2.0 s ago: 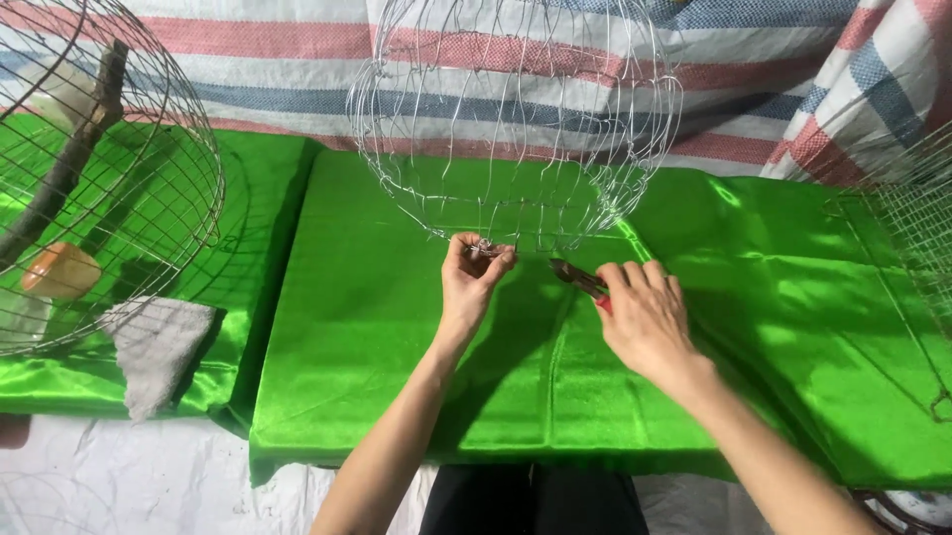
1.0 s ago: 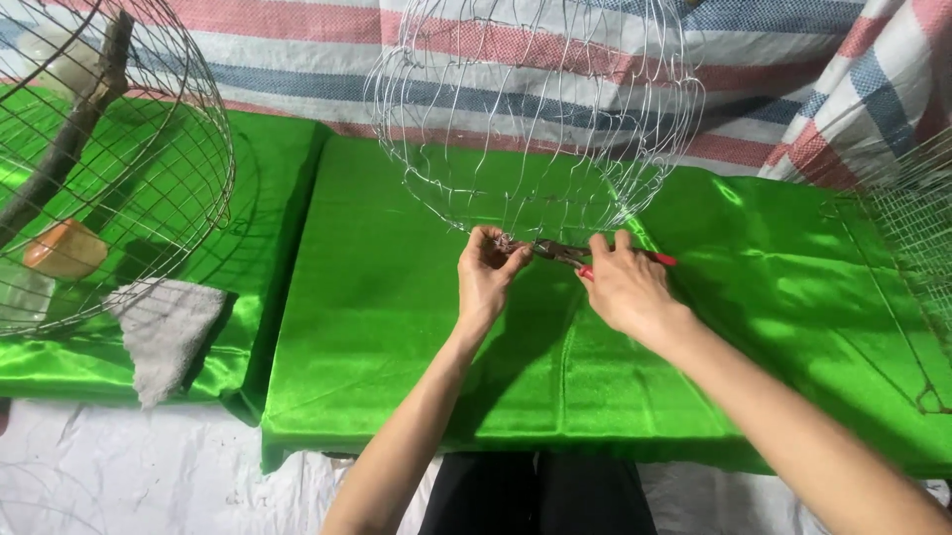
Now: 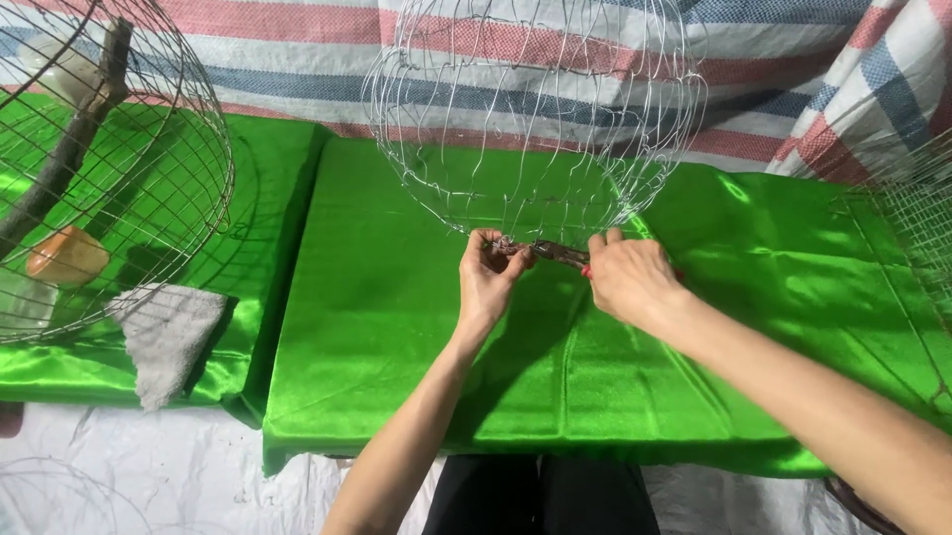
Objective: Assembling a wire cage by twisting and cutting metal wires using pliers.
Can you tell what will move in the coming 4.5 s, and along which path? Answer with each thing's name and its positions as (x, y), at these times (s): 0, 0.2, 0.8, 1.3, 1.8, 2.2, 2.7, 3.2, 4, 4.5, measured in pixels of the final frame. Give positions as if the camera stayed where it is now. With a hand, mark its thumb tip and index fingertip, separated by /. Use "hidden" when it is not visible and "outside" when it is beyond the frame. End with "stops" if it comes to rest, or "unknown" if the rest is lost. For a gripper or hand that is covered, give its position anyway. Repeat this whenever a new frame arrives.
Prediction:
red-handled cutting pliers: (580, 260) (581, 259) (581, 261) (584, 258) (679, 293) (638, 288) (570, 268) stops
right hand: (598, 279)/(605, 265) (602, 277)/(604, 267) (609, 276)/(609, 270) (604, 275)/(608, 265) (688, 311)/(688, 303) (636, 319)/(633, 292) (562, 290)/(573, 264) (563, 284)/(573, 263) (568, 276)/(578, 257) (571, 283)/(577, 269)

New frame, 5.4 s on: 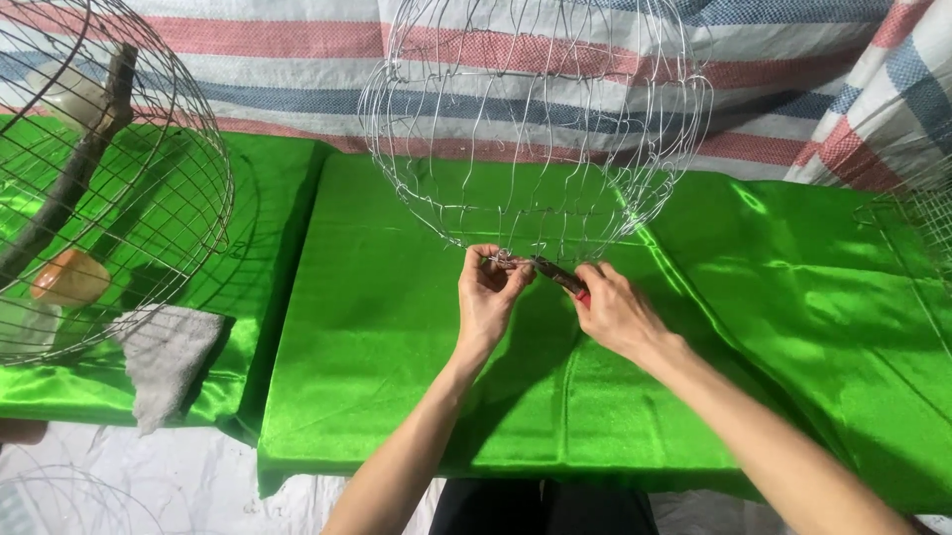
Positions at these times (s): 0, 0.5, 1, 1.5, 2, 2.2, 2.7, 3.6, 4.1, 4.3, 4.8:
red-handled cutting pliers: (573, 284) (574, 284) (618, 316) (693, 316) (697, 326) stops
left hand: (532, 268)/(506, 253) (531, 269)/(505, 253) (523, 264)/(504, 255) (535, 275)/(506, 260) (534, 282)/(521, 267) (531, 285)/(522, 268) (492, 265)/(509, 260) (502, 284)/(511, 272) (512, 287)/(514, 277) (516, 286)/(516, 277) (513, 286)/(517, 262)
right hand: (579, 313)/(575, 288) (577, 311)/(575, 290) (621, 335)/(615, 314) (709, 338)/(703, 304) (608, 250)/(623, 210) (605, 246)/(610, 232) (628, 231)/(616, 230) (623, 246)/(611, 243) (626, 245)/(611, 242) (624, 245)/(611, 243) (632, 236)/(616, 230)

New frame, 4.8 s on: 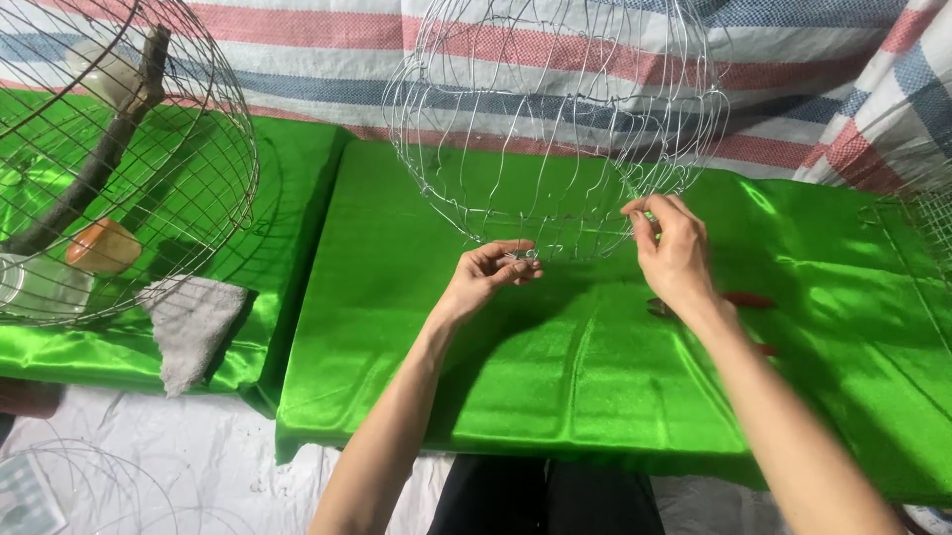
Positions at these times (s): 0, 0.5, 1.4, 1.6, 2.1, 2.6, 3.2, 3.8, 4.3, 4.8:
red-handled cutting pliers: (702, 312) (702, 312) (702, 312) (702, 312) (702, 312) (708, 311) (704, 313) (679, 314) (585, 287) (567, 282)
left hand: (528, 265)/(532, 243) (520, 258)/(527, 248) (522, 252)/(527, 240) stops
right hand: (644, 219)/(629, 213) (692, 288)/(689, 259) (705, 363)/(737, 323) (711, 373)/(737, 327) (737, 353)/(743, 317) (768, 365)/(743, 288) (742, 340)/(717, 301) (698, 336)/(705, 350) (585, 316)/(592, 285) (564, 325)/(590, 289)

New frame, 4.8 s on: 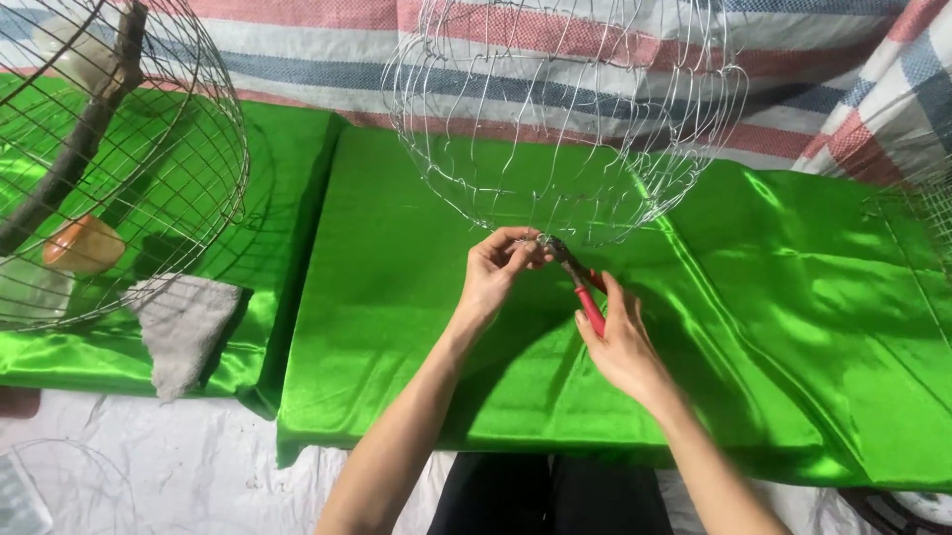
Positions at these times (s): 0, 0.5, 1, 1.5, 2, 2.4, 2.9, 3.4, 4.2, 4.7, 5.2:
red-handled cutting pliers: (583, 282) (591, 281) (589, 288) (605, 291) (609, 286) (604, 288) (601, 278) (602, 274) stops
right hand: (579, 327)/(604, 289) (590, 324)/(600, 255) (580, 329)/(590, 267) (609, 343)/(617, 277) (597, 333)/(612, 270) (587, 333)/(610, 277) (592, 318)/(617, 270) (621, 324)/(634, 273) (635, 321)/(632, 277) (625, 314)/(632, 260) (628, 321)/(631, 267)

